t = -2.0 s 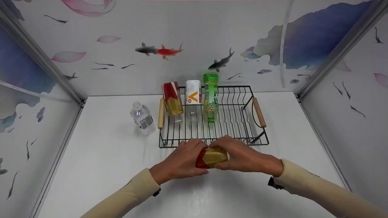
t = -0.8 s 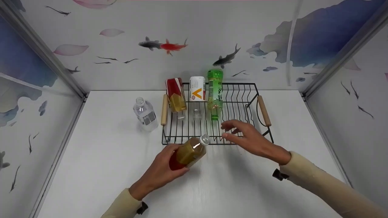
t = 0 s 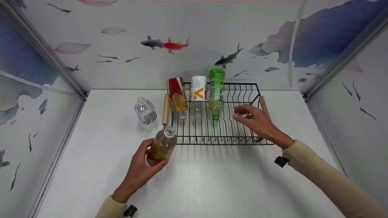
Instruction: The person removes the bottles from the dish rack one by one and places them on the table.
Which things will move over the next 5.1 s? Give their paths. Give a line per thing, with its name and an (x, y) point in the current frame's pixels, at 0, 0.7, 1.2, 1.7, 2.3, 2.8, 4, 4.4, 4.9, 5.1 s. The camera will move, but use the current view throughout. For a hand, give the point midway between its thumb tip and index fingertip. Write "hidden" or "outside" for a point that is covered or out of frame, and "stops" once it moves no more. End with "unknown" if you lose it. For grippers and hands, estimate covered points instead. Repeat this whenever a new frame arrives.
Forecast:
bottle with red and gold label: (162, 146) (147, 142) (139, 138) (131, 132) (129, 127) stops
left hand: (167, 151) (153, 145) (145, 141) (137, 135) (135, 130) (133, 129) (165, 142) (173, 134) (176, 131) (175, 130)
right hand: (236, 114) (242, 109) (245, 107) (246, 106) (246, 106) (246, 105) (236, 103) (230, 100) (223, 98) (221, 98)

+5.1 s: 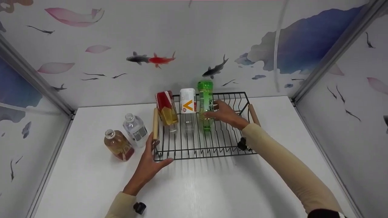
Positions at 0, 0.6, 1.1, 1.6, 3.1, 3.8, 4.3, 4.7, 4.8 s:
green tea bottle: (206, 105) (207, 105) (212, 103) (215, 104) (224, 108) (225, 110) stops
right hand: (211, 109) (211, 111) (215, 109) (217, 111) (228, 116) (229, 118) stops

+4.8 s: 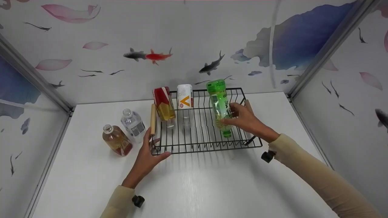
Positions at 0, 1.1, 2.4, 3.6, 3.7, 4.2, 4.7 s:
green tea bottle: (220, 107) (218, 111) (213, 120) (210, 136) (210, 136) (209, 142) (209, 148)
left hand: (164, 139) (164, 140) (163, 139) (164, 140) (163, 141) (165, 146) (171, 151)
right hand: (225, 115) (224, 119) (222, 127) (222, 141) (222, 142) (221, 145) (222, 150)

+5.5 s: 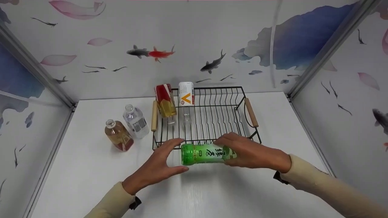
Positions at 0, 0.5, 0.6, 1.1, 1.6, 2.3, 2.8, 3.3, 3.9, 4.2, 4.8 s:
green tea bottle: (210, 154) (210, 158) (210, 158) (213, 161) (214, 164) (216, 162) (220, 160) (224, 161) (230, 158) stops
left hand: (190, 154) (202, 159) (204, 159) (210, 164) (217, 168) (218, 166) (223, 163) (228, 162) (234, 159) (231, 160) (217, 166)
right hand: (222, 154) (223, 158) (224, 158) (223, 160) (221, 164) (226, 146) (227, 131) (228, 126) (230, 122) (231, 121) (228, 118)

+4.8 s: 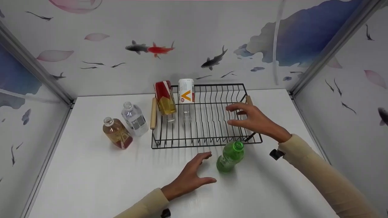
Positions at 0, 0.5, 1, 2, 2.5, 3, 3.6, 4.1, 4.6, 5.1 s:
left hand: (218, 165) (204, 165) (196, 164) (173, 149) (167, 142) (165, 136) stops
right hand: (229, 117) (226, 113) (222, 111) (215, 109) (212, 108) (211, 106) (206, 103) (201, 103) (196, 104) (192, 105)

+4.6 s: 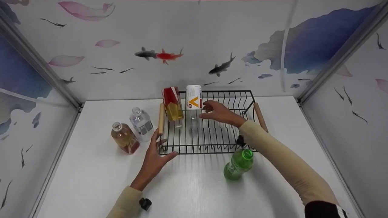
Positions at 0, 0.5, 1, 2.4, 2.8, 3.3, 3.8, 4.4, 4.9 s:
clear bottle with white and orange V label: (194, 107) (194, 106) (194, 106) (210, 107) (211, 110) (212, 113) (209, 120) (208, 128) (205, 135)
right hand: (204, 110) (199, 111) (196, 110) (215, 114) (217, 117) (218, 120) (218, 125) (219, 129) (218, 134)

